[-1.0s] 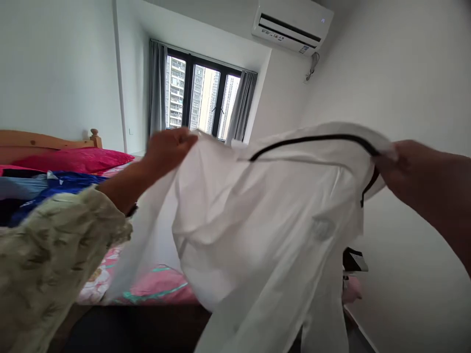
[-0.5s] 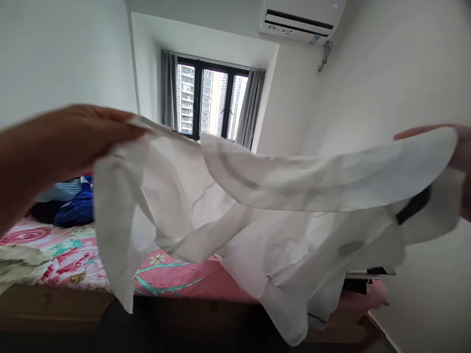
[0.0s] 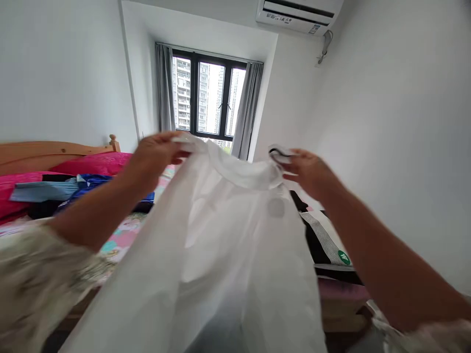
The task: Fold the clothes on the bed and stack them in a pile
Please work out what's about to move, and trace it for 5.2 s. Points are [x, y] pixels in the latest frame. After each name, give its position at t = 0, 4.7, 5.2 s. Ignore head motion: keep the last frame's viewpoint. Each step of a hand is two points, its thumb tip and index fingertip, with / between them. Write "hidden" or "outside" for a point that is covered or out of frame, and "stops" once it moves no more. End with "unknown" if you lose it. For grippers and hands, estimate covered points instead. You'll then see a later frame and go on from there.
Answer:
white shirt with black-trimmed collar: [224, 255] [220, 298] [219, 291]
right hand: [289, 155]/[283, 150] outside outside

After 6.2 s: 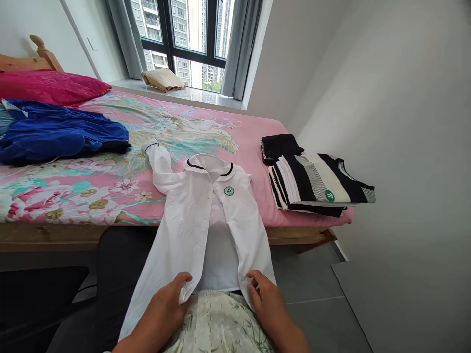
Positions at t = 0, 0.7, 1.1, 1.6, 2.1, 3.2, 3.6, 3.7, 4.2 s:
left hand: [188, 294]/[190, 285] [195, 297]/[207, 283] [195, 298]/[209, 284] [199, 295]/[210, 286] [197, 300]/[210, 284] [199, 278]/[207, 276] [197, 279]/[204, 278] [199, 278]/[204, 278] [200, 282]/[205, 273]
right hand: [253, 283]/[246, 278] [228, 274]/[229, 281] [214, 280]/[211, 285] [211, 277]/[210, 283] [211, 278]/[209, 281] [207, 276]/[207, 280] [205, 279]/[207, 289] [206, 276]/[209, 289] [207, 276]/[208, 285]

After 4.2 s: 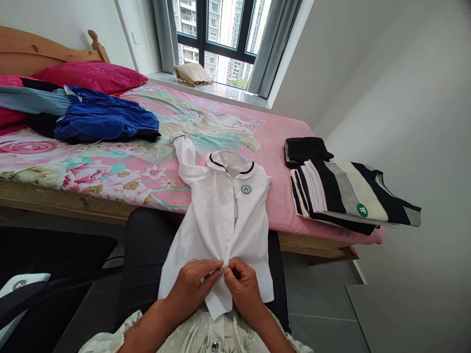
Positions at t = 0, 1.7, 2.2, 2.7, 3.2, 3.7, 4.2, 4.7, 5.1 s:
white shirt with black-trimmed collar: [224, 226] [221, 213] [230, 203] [227, 197] [230, 197] stops
left hand: [218, 272]/[223, 265] [220, 216]/[222, 221] [225, 173]/[229, 176] [230, 172]/[232, 175] [231, 176]/[230, 178] stops
right hand: [225, 267]/[225, 276] [238, 175]/[235, 174] [239, 177]/[237, 178] [231, 172]/[230, 176] [233, 175]/[232, 177] stops

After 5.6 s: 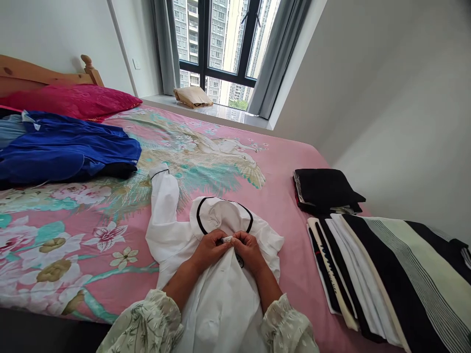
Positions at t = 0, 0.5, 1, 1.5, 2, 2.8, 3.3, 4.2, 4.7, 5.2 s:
white shirt with black-trimmed collar: [223, 294] [222, 296] [222, 295] [222, 295] [221, 296] [221, 297] [222, 299] [202, 308] [194, 328] [189, 337]
left hand: [230, 242]/[228, 245] [229, 244]/[225, 248] [230, 246]/[224, 249] [226, 246]/[223, 248] [225, 246]/[222, 248] [230, 240]/[227, 244] [229, 239]/[228, 239] [120, 231]/[118, 234] [132, 234]/[143, 216] [135, 235]/[139, 231]
right hand: [232, 239]/[233, 243] [230, 242]/[230, 242] [229, 243]/[230, 243] [230, 241]/[232, 244] [230, 241]/[231, 243] [232, 239]/[234, 240] [233, 238]/[233, 240] [277, 242]/[276, 238] [284, 270]/[285, 272] [350, 331]/[369, 349]

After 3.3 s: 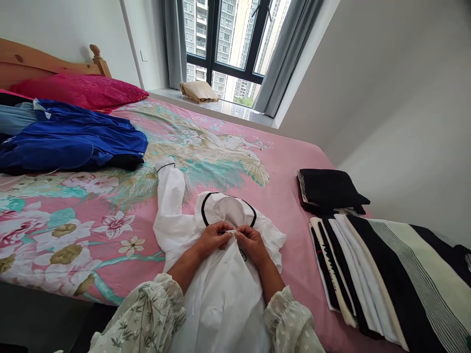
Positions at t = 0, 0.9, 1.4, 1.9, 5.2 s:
white shirt with black-trimmed collar: [225, 289] [206, 297] [199, 314] [194, 322] outside
left hand: [233, 233]/[232, 233] [127, 220]/[125, 223] [139, 223]/[150, 207] [142, 225]/[145, 221] unknown
right hand: [237, 232]/[236, 235] [280, 239]/[279, 234] [288, 264]/[289, 267] [350, 324]/[368, 341] outside

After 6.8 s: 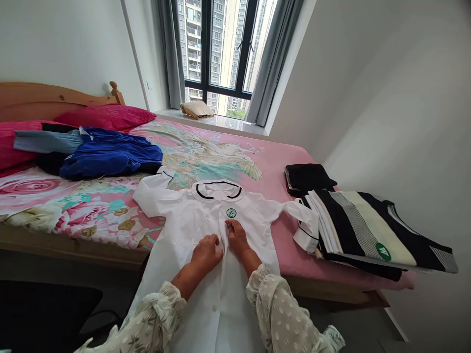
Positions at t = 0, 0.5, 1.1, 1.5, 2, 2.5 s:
left hand: [219, 251]/[220, 248] [223, 263]/[223, 275] [212, 269]/[219, 268] [217, 254]/[216, 244] [209, 237]/[208, 243] [210, 237]/[214, 235]
right hand: [231, 229]/[226, 223] [231, 229]/[225, 223] [224, 229]/[219, 223] [226, 228]/[220, 222] [224, 229]/[220, 222] [216, 243]/[215, 229]

